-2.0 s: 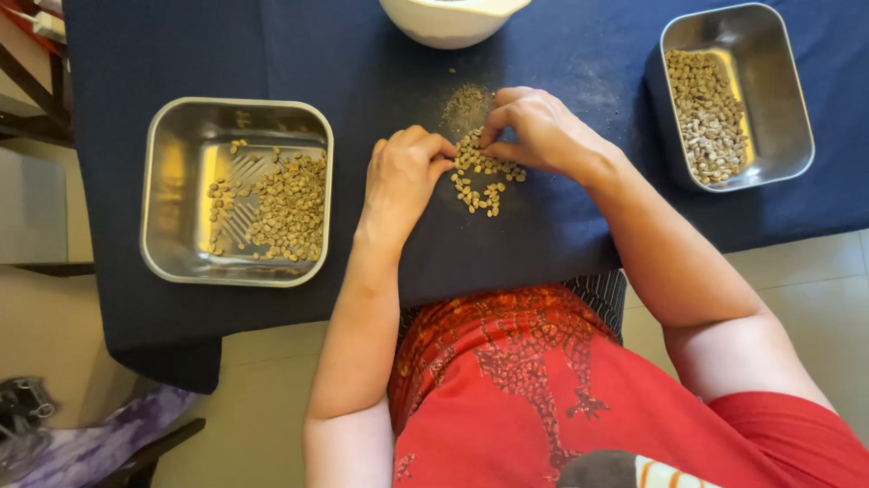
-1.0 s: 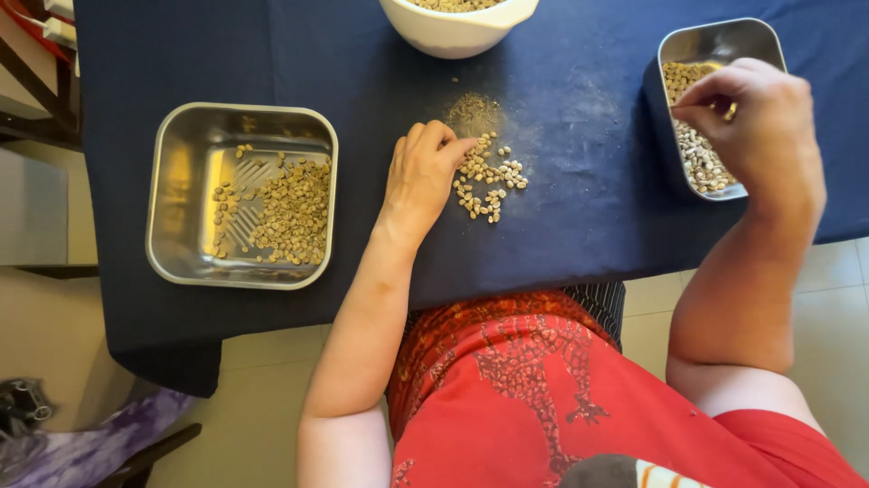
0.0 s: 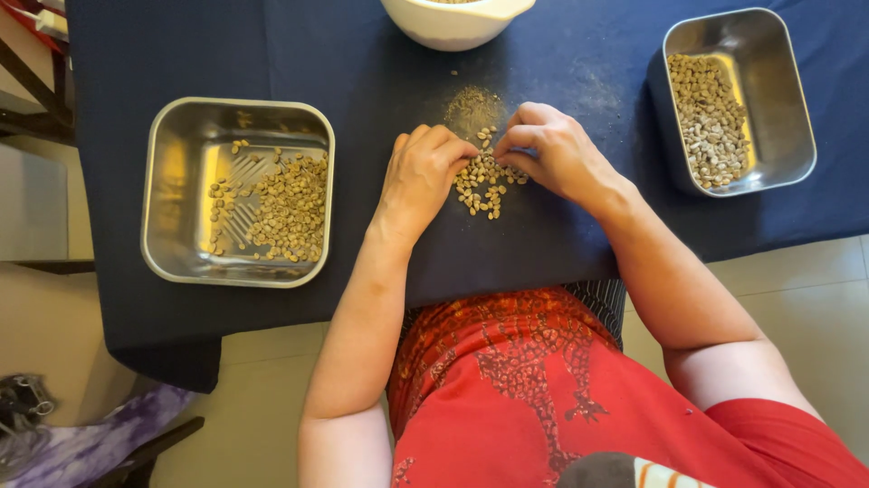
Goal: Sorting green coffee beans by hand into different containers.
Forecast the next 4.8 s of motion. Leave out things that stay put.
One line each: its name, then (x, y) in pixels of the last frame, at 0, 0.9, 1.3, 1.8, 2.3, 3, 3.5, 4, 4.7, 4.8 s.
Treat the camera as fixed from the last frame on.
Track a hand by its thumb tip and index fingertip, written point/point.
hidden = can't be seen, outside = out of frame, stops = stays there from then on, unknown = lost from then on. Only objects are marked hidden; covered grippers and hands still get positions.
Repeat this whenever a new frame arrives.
left hand: (469, 162)/(471, 157) (488, 165)/(485, 167) (482, 172)/(474, 172) (476, 177)/(466, 175) (458, 159)/(448, 160) (456, 166)/(448, 163) (460, 169)/(453, 164) (461, 159)/(458, 158) (506, 150)/(505, 159) (505, 144)/(522, 149)
right hand: (498, 162)/(502, 155) (687, 96)/(685, 96) (550, 145)/(551, 140) (501, 170)/(509, 163) (480, 180)/(489, 172) (482, 180)/(497, 172) (518, 157)/(524, 151) (686, 122)/(693, 108) (500, 158)/(504, 158) (522, 153)/(522, 156)

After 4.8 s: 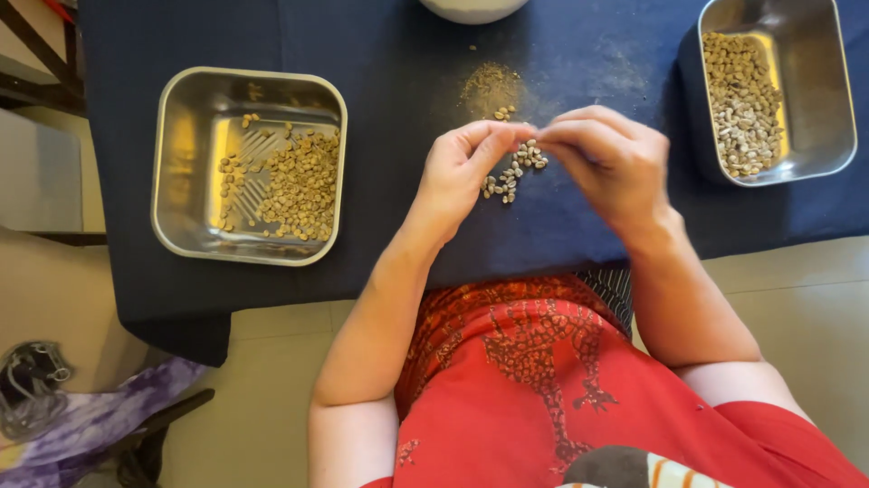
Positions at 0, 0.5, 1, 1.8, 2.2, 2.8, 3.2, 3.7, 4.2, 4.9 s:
left hand: (522, 126)/(539, 132) (473, 205)/(468, 170) (471, 204)/(463, 179) (473, 134)/(484, 113) (484, 115)/(486, 113) (485, 113)/(483, 115) (476, 106)/(464, 103) (480, 110)/(469, 106) (486, 109)/(475, 106) (519, 116)/(518, 116)
right hand: (539, 136)/(538, 139) (716, 114)/(722, 110) (489, 191)/(498, 186) (716, 108)/(724, 110) (752, 111)/(744, 98) (721, 109)/(733, 96) (514, 103)/(516, 94) (518, 108)/(509, 110) (512, 103)/(521, 117) (516, 118)/(511, 106)

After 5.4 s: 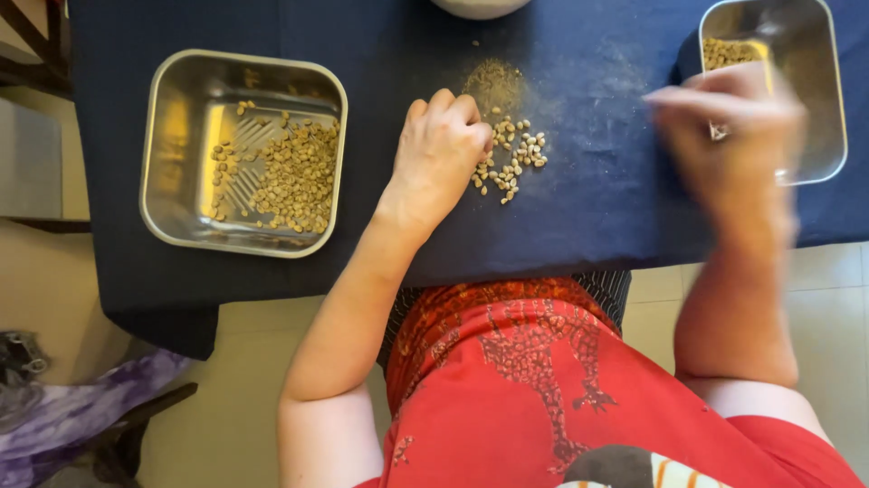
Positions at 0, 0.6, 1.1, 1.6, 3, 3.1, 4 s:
small pile of green coffee beans: (509, 155) (509, 155) (509, 155) (509, 155) (509, 155) (509, 155) (525, 165)
left hand: (474, 143)/(473, 149) (484, 138)/(475, 147) (522, 127)/(514, 124) (561, 145)/(545, 136) (459, 127)/(467, 106) (471, 112)/(486, 92) (531, 121)/(524, 106)
right hand: (656, 103)/(653, 98) (499, 162)/(505, 155) (533, 136)/(538, 126) (563, 154)/(568, 139) (528, 134)/(531, 131) (525, 138)/(533, 129) (612, 130)/(603, 112)

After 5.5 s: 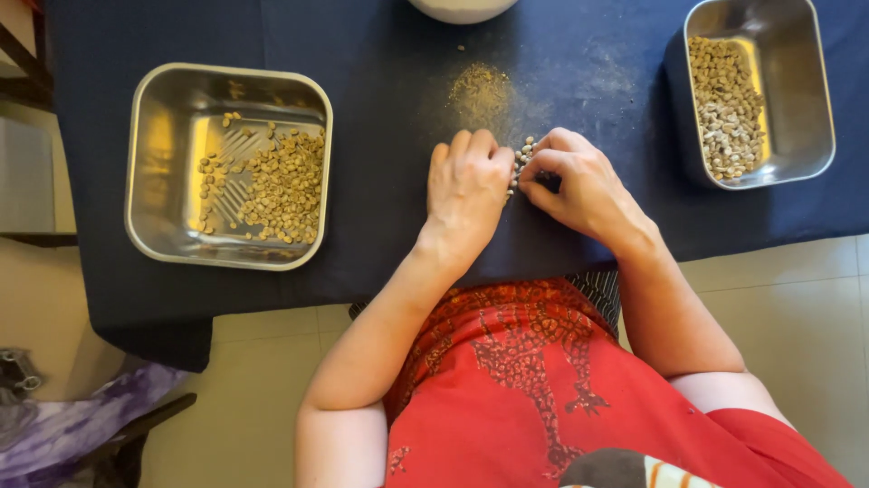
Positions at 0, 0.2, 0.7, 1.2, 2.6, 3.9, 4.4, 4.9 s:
small pile of green coffee beans: (519, 164) (529, 164) (527, 175) (527, 175) (511, 173) (502, 174) stops
left hand: (503, 161)/(499, 169) (497, 155)/(499, 168) (542, 157)/(532, 158) (543, 171)/(540, 158) (494, 136)/(494, 149) (467, 181)/(457, 178) (490, 168)/(477, 168) (500, 174)/(502, 147)
right hand: (523, 189)/(528, 181) (573, 155)/(570, 159) (597, 162)/(597, 143) (612, 140)/(613, 144) (520, 172)/(534, 172) (543, 159)/(538, 135) (522, 168)/(521, 150) (607, 123)/(608, 129)

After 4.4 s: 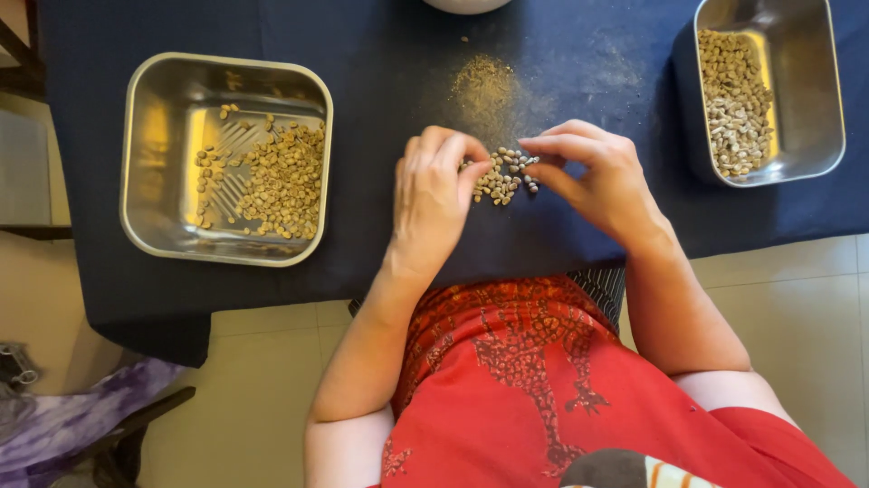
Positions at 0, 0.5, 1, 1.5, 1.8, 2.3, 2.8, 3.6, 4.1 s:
left hand: (493, 165)/(480, 165) (504, 171)/(506, 144) (470, 196)/(464, 147) (484, 181)/(484, 155) (467, 193)/(466, 166) (472, 188)/(486, 174) (470, 186)/(475, 171) (480, 182)/(483, 180) (467, 171)/(477, 188)
right hand: (526, 165)/(525, 147) (614, 120)/(614, 126) (658, 132)/(662, 114) (530, 165)/(531, 154) (528, 160)/(538, 159) (705, 88)/(726, 75) (499, 169)/(505, 158) (731, 97)/(735, 82) (620, 141)/(623, 130)

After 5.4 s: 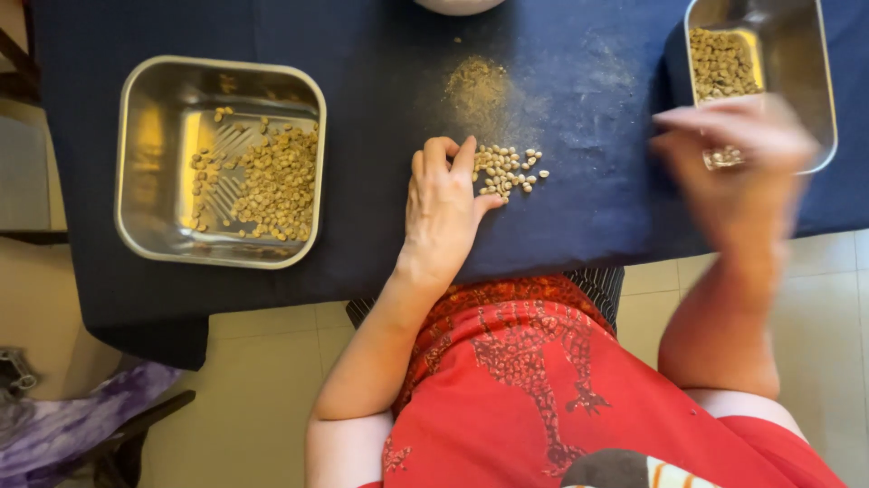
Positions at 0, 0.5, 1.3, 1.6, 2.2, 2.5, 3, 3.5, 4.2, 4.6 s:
left hand: (499, 204)/(471, 142) (490, 187)/(487, 165) (453, 159)/(462, 134) (476, 190)/(482, 154) (479, 193)/(477, 170) (477, 195)/(475, 176) (475, 192)/(474, 177) (472, 192)/(471, 175) (485, 198)/(479, 157) (485, 194)/(474, 149)
right hand: (660, 131)/(664, 117) (502, 187)/(497, 157) (534, 170)/(528, 154) (506, 188)/(503, 184) (504, 180)/(504, 177) (504, 175)/(505, 169) (489, 185)/(494, 180) (497, 179)/(506, 175) (749, 111)/(744, 101) (586, 170)/(584, 149)

